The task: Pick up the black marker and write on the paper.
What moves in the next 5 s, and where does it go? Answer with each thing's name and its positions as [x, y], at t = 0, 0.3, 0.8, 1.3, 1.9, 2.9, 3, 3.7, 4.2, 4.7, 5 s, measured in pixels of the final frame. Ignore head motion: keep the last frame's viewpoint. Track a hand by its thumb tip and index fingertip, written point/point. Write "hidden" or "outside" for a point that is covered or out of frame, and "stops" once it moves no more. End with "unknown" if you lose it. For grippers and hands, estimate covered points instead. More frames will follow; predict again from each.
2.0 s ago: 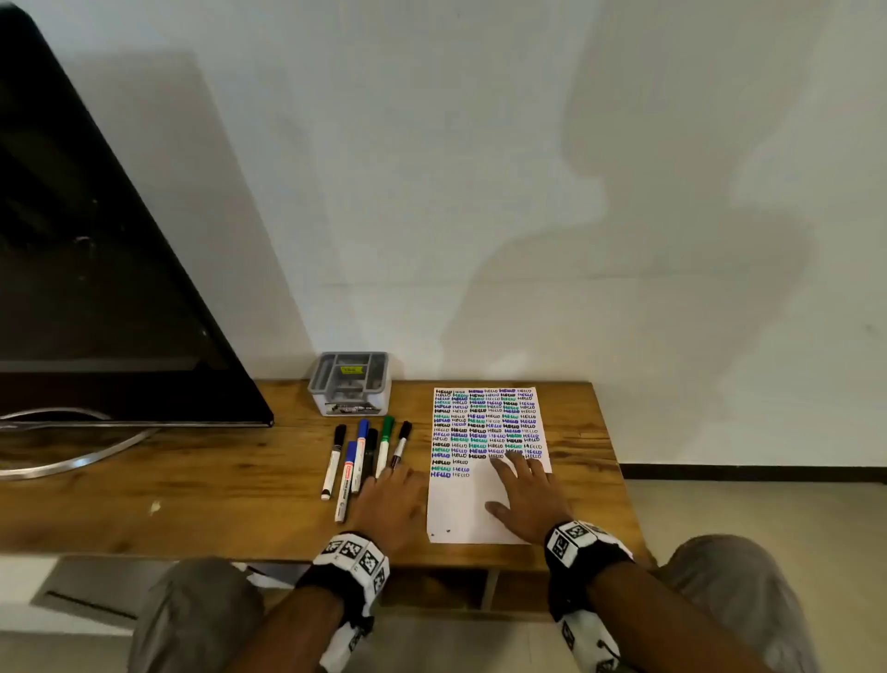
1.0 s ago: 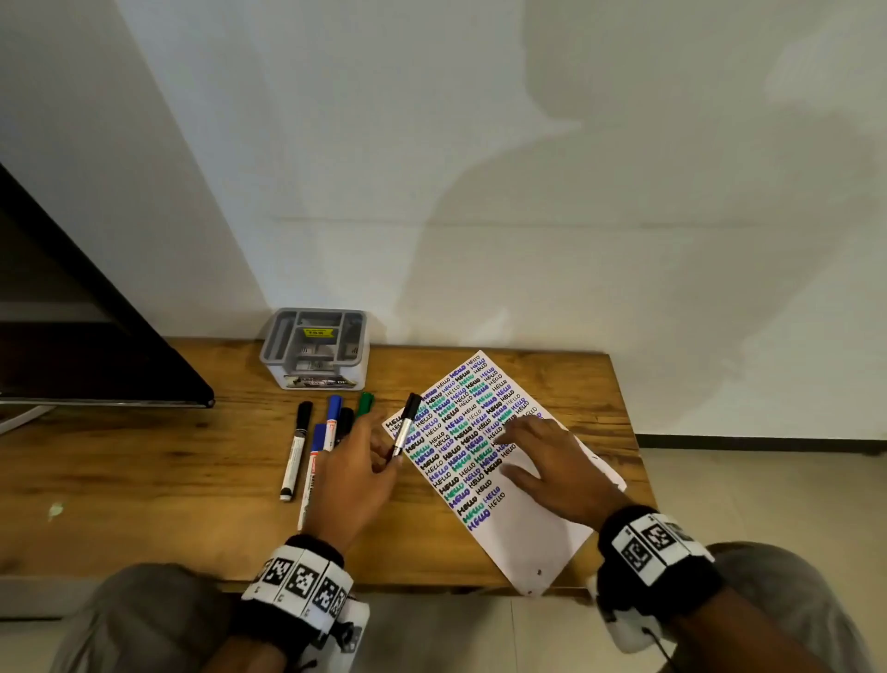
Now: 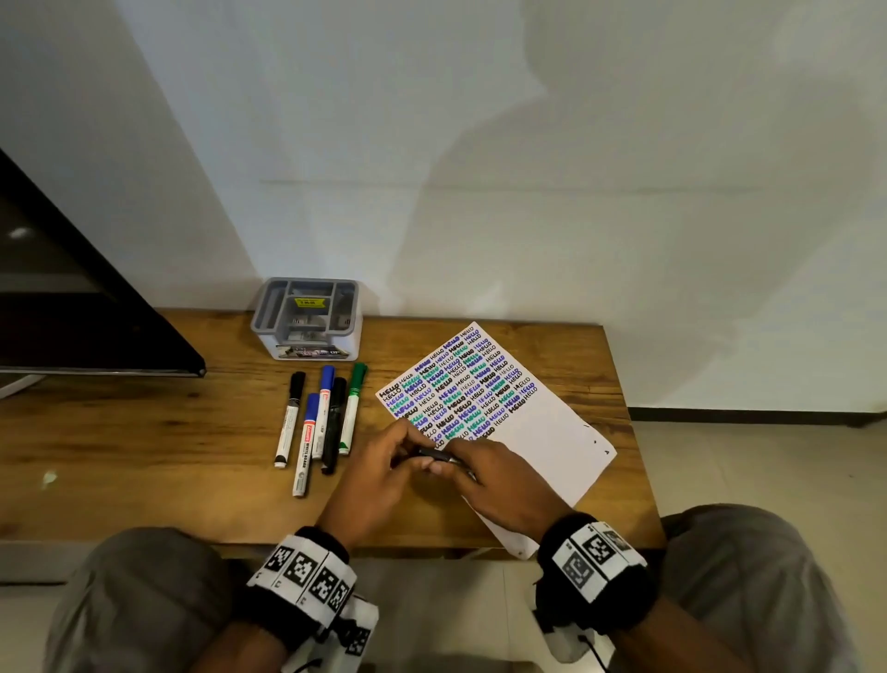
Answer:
black marker with black-and-white barrel: [450, 461] [447, 464] [487, 424] [540, 358] [601, 352] [512, 449] stops
slim black marker cap: [423, 452] [421, 460] [425, 441] [527, 367] [543, 364] stops
left hand: [429, 461]/[433, 448] [423, 463]/[433, 459] [421, 448]/[420, 437] [440, 462]/[445, 420] [433, 471]/[428, 433] [440, 480]/[435, 439] [439, 480]/[437, 440] [440, 485]/[453, 442] stops
right hand: [434, 462]/[432, 451] [435, 463]/[422, 452] [449, 434]/[457, 430] [521, 378]/[527, 369] [602, 327]/[585, 340] [479, 451]/[485, 444] [477, 457]/[483, 449] [478, 460]/[484, 454] [477, 463]/[483, 454] [479, 459]/[486, 452] [482, 455]/[490, 450]

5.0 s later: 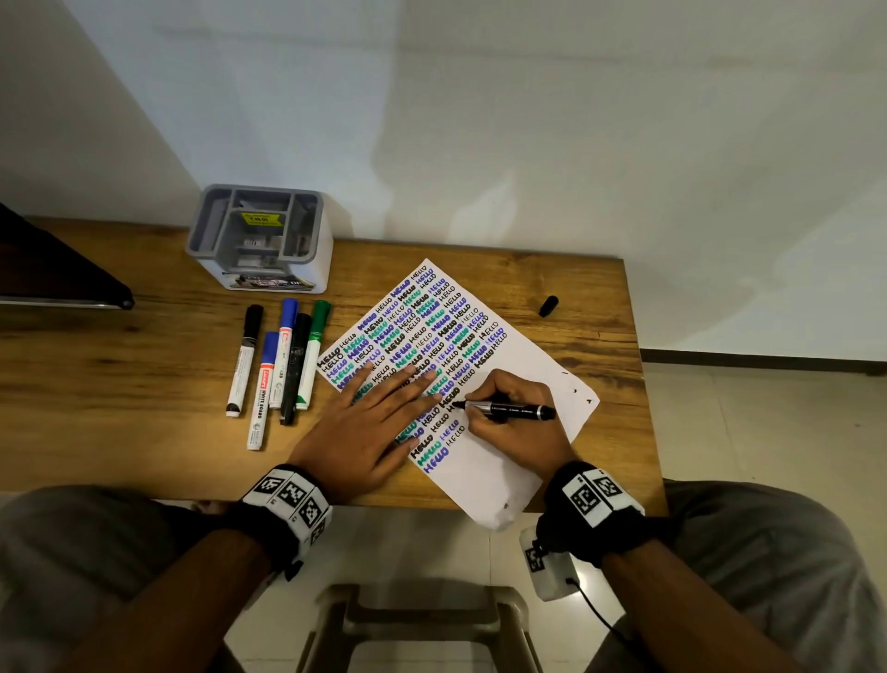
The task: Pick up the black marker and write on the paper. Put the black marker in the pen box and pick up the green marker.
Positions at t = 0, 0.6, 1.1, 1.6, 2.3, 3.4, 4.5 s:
black marker with black-and-white barrel: [504, 409] [505, 406] [508, 408] [512, 404] [531, 379] [526, 389] [480, 416]
slim black marker cap: [547, 305] [547, 305] [547, 305] [547, 305] [547, 305] [490, 395] [379, 433]
left hand: [417, 439]/[436, 392] [417, 438]/[436, 391] [418, 438]/[437, 391] [418, 439]/[437, 391] [418, 437]/[437, 392] [422, 432]/[428, 374] [377, 443]/[376, 422]
right hand: [469, 409]/[477, 405] [470, 408]/[477, 403] [473, 408]/[483, 406] [477, 404]/[485, 400] [493, 381]/[495, 381] [466, 407]/[485, 360] [431, 417]/[433, 422]

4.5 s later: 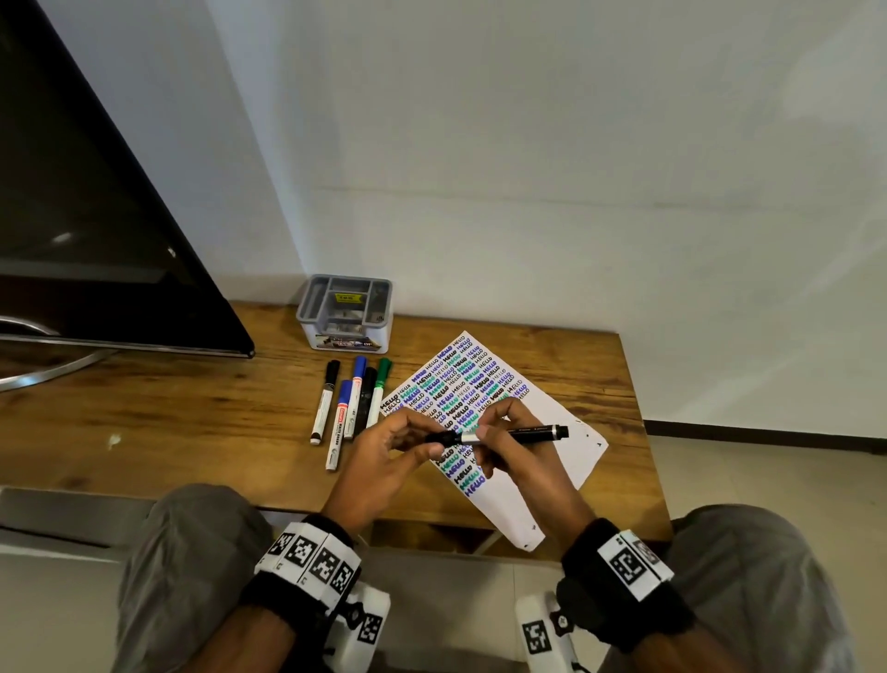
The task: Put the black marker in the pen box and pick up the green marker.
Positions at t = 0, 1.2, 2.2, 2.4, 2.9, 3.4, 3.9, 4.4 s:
black marker with black-and-white barrel: [513, 436] [450, 437] [395, 282] [387, 285] stops
slim black marker cap: [442, 438] [410, 425] [372, 287] [368, 293] hidden hidden hidden hidden
green marker with white barrel: [377, 397] [377, 397] [377, 397] [377, 397] [377, 397] [389, 391] [457, 430] [477, 452]
green marker cap: [384, 369] [384, 369] [384, 369] [384, 369] [384, 369] [388, 358] [432, 416] [455, 445]
left hand: [439, 449]/[439, 431] [413, 431]/[416, 420] [379, 400]/[370, 388] [380, 399]/[371, 388] [382, 401]/[370, 386] [373, 393]/[372, 384] [416, 402]/[425, 400] [449, 433]/[447, 437]
right hand: [479, 427]/[481, 430] [455, 429]/[451, 444] [385, 277]/[385, 278] [378, 282]/[383, 278] [397, 335]/[402, 338] [383, 368]/[395, 382] [440, 438]/[446, 423] [461, 454]/[456, 434]

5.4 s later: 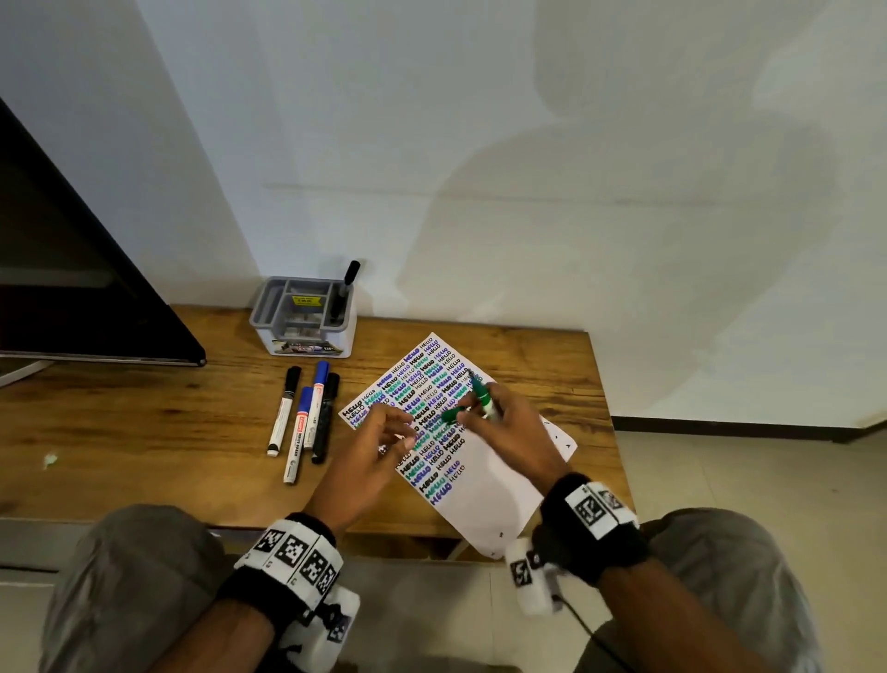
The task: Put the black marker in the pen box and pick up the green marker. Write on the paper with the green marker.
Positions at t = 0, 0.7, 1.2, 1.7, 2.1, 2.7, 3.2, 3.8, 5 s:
green marker with white barrel: [484, 397] [556, 341] [524, 417] [490, 451] [498, 453] [495, 451] [496, 454] [500, 452] [505, 449]
green marker cap: [450, 415] [520, 377] stops
left hand: [412, 439]/[409, 422] [407, 467]/[413, 439] [419, 488]/[435, 457] [417, 484]/[431, 461] [415, 485]/[430, 462] [415, 489]/[441, 454] stops
right hand: [460, 414]/[464, 405] [555, 339]/[554, 360] [514, 424]/[501, 390] [465, 451]/[465, 439] [467, 457]/[473, 447] [463, 457]/[470, 445] [464, 459]/[474, 450] [469, 457]/[478, 449] [475, 452]/[486, 448]

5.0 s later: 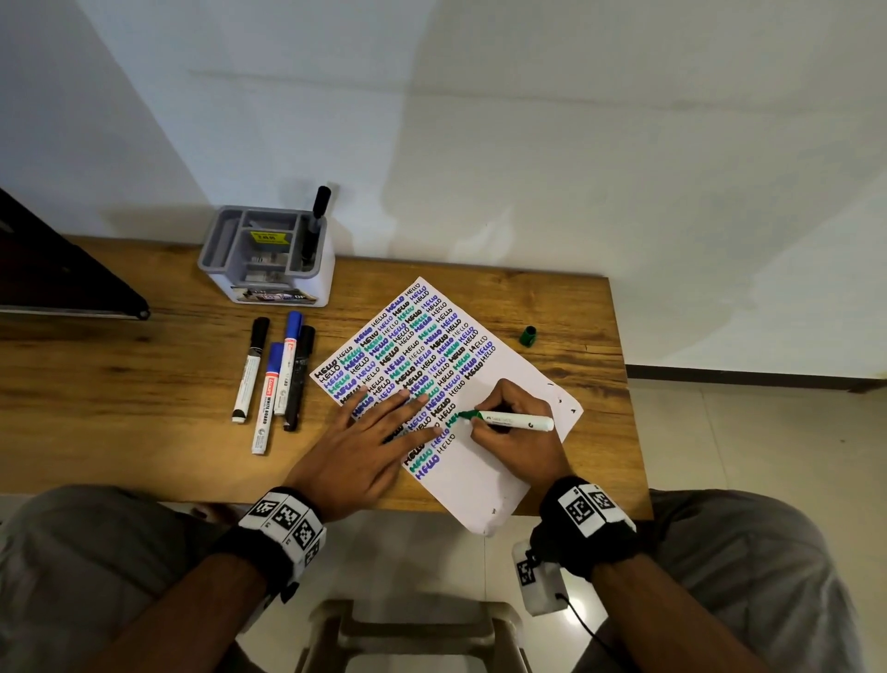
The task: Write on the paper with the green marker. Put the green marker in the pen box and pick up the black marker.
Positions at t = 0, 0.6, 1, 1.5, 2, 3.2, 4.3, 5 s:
green marker with white barrel: [506, 419] [507, 418] [516, 408] [581, 334] [532, 359] [464, 432] [408, 429] [329, 224]
green marker cap: [528, 336] [528, 336] [528, 336] [528, 336] [481, 362] [386, 428] [356, 422] [350, 207]
left hand: [402, 460]/[435, 423] [404, 459]/[435, 423] [404, 460]/[435, 424] [406, 450]/[425, 405] [408, 419]/[420, 378] [385, 439]/[382, 417] [366, 437]/[367, 416] [347, 419]/[355, 379]
right hand: [472, 421]/[484, 417] [471, 421]/[487, 419] [480, 410]/[491, 412] [553, 324]/[558, 302] [487, 358]/[497, 327] [429, 426]/[431, 420] [408, 426]/[406, 434] [339, 222]/[327, 219]

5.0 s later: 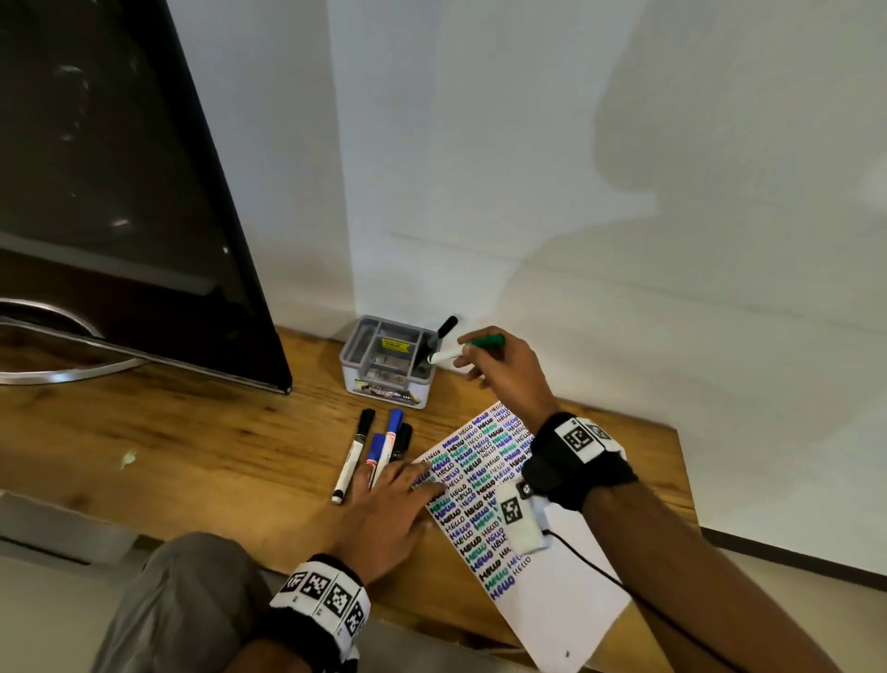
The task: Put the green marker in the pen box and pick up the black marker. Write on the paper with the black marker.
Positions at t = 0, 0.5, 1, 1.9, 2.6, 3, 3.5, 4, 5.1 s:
green marker with white barrel: [464, 350] [427, 370] stops
green marker cap: [489, 341] [431, 368] stops
all-black marker: [401, 443] [401, 443] [401, 443] [482, 492] [514, 492] [557, 474] [620, 465] [593, 506] [576, 551]
short black marker cap: [403, 434] [403, 434] [403, 434] [464, 475] [452, 485] [522, 483] hidden hidden [610, 477]
left hand: [431, 520]/[444, 483] [428, 520]/[436, 487] [406, 497]/[384, 469] [448, 467]/[453, 466] [447, 488]/[451, 483] [476, 526]/[483, 492] [488, 554]/[492, 517] [492, 575]/[509, 539] [495, 580]/[514, 543]
right hand: [471, 349]/[461, 344] [443, 354]/[444, 344] [473, 495]/[464, 498] [469, 487]/[460, 484] [478, 491]/[488, 491] [522, 481]/[529, 477] [595, 468]/[610, 472] [598, 487]/[589, 466] [541, 551]/[548, 544]

